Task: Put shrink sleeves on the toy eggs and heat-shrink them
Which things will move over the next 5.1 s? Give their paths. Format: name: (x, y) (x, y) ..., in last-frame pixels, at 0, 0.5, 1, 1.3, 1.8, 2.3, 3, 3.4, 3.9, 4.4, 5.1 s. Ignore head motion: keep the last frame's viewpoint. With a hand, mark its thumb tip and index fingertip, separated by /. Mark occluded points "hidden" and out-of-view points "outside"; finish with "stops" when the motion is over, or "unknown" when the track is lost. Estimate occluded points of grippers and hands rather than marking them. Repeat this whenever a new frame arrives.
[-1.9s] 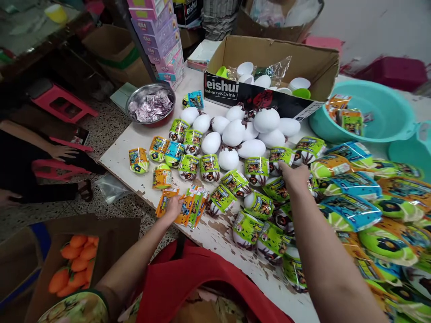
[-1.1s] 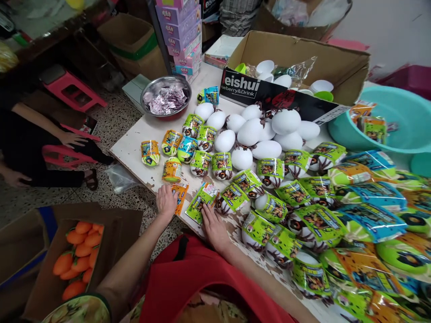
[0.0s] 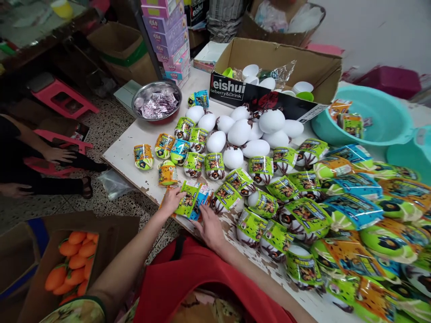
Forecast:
white toy egg with dark claw print: (271, 121) (271, 121) (271, 121) (272, 117) (241, 216) (238, 225) (235, 232) (237, 234) (301, 185) (307, 177) (306, 173)
green shrink sleeve: (187, 200) (207, 191) (221, 163) (215, 158) (219, 199) (227, 199) (237, 220) (237, 233) (311, 182) (319, 174) (316, 170)
blue shrink sleeve: (201, 202) (205, 204) (205, 204) (205, 204) (205, 204) (205, 204) (205, 204) (205, 204) (200, 203) (195, 199) (214, 194)
left hand: (185, 192)/(183, 197) (199, 185)/(194, 192) (222, 154)/(220, 152) (212, 149)/(209, 150) (229, 194)/(231, 194) (244, 194)/(241, 198) (243, 229)/(246, 218) (242, 247)/(244, 235) (193, 197)/(188, 199) (187, 192)/(186, 197) (203, 188)/(197, 195)
right hand: (193, 219)/(197, 205) (222, 192)/(221, 196) (263, 143)/(276, 142) (268, 114)/(286, 115) (262, 209)/(250, 198) (251, 236)/(240, 212) (256, 247)/(246, 216) (253, 255)/(240, 232) (305, 191)/(302, 189) (319, 178)/(316, 181) (210, 192)/(215, 201)

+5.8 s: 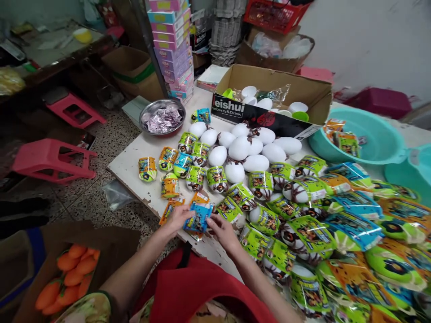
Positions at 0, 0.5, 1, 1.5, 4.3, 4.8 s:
white toy egg with dark claw print: (240, 148) (240, 148) (240, 148) (240, 148) hidden (191, 233)
green shrink sleeve: hidden hidden hidden (193, 225) (183, 210) (178, 222)
blue shrink sleeve: (199, 217) (165, 213) (161, 214) (161, 214) hidden hidden
orange shrink sleeve: (199, 201) (196, 215) (191, 216) (171, 212) hidden hidden
left hand: (192, 210)/(188, 215) (185, 209)/(182, 208) (184, 211)/(183, 212) (181, 212)/(180, 213) (189, 204)/(186, 203) (184, 214)/(189, 212)
right hand: (207, 219)/(205, 221) (198, 231)/(198, 228) (196, 219)/(196, 223) (197, 223)/(196, 225) unknown

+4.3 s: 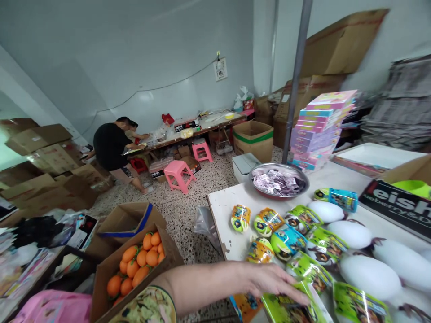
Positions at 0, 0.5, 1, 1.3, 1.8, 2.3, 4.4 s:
green shrink sleeve: (296, 305) (285, 313) (301, 322) outside outside outside hidden
left hand: (314, 307)/(303, 299) (313, 314)/(314, 318) (307, 295)/(306, 288) outside outside outside (291, 322)/(284, 320)

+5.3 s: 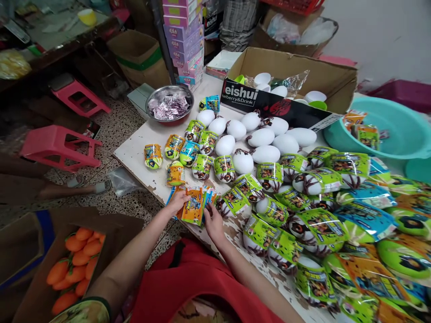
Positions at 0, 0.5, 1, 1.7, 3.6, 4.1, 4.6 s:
white toy egg with dark claw print: (286, 144) (286, 144) (286, 144) (286, 144) outside (264, 202) (233, 215)
green shrink sleeve: hidden (210, 205) (200, 211) (230, 206) hidden (217, 193) (208, 187)
orange shrink sleeve: (193, 206) (195, 207) (177, 201) (193, 227) stops
left hand: (195, 195)/(195, 197) (190, 197)/(187, 201) (177, 195)/(176, 193) (220, 201)/(217, 204) unknown
right hand: (204, 208)/(204, 203) (202, 207)/(204, 216) (204, 212)/(206, 219) (240, 204)/(236, 202) outside (292, 203)/(265, 189) (250, 205)/(229, 205)

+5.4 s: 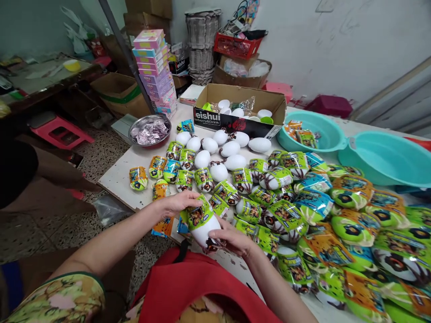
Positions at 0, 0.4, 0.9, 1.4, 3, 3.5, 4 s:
white toy egg with dark claw print: (205, 228) (205, 222) (208, 222) (206, 236) hidden (291, 186) (291, 186)
green shrink sleeve: (198, 213) (200, 210) (204, 208) (206, 225) hidden (293, 183) (293, 183)
blue shrink sleeve: (183, 226) (183, 226) (183, 226) (183, 226) (183, 226) (172, 212) outside
orange shrink sleeve: (163, 226) (163, 226) (163, 226) (163, 226) (166, 215) (162, 219) (162, 219)
left hand: (206, 202)/(205, 207) (206, 202)/(205, 206) (200, 217)/(204, 208) (202, 230)/(208, 220) (170, 213)/(169, 216) (184, 211)/(182, 210) (13, 153)/(13, 152)
right hand: (211, 232)/(203, 215) (210, 227)/(205, 209) (212, 231)/(209, 207) (213, 237)/(206, 223) unknown

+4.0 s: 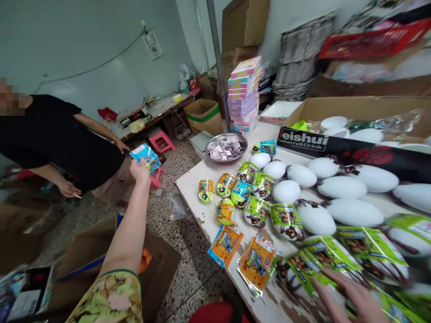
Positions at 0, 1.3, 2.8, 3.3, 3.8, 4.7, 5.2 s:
green shrink sleeve: hidden hidden (258, 258) (259, 262) (250, 253) (282, 247) (286, 241)
blue shrink sleeve: (145, 159) (232, 238) (222, 251) (222, 251) hidden hidden hidden
orange shrink sleeve: (258, 263) (258, 263) (230, 239) (225, 238) (225, 238) (225, 238) hidden
left hand: (154, 152)/(153, 152) (223, 231)/(222, 230) (250, 243)/(248, 250) (256, 246)/(253, 249) (249, 239)/(247, 240) (278, 234)/(268, 238) (282, 227)/(269, 229)
right hand: (317, 282)/(318, 269) (271, 290)/(270, 288) unknown

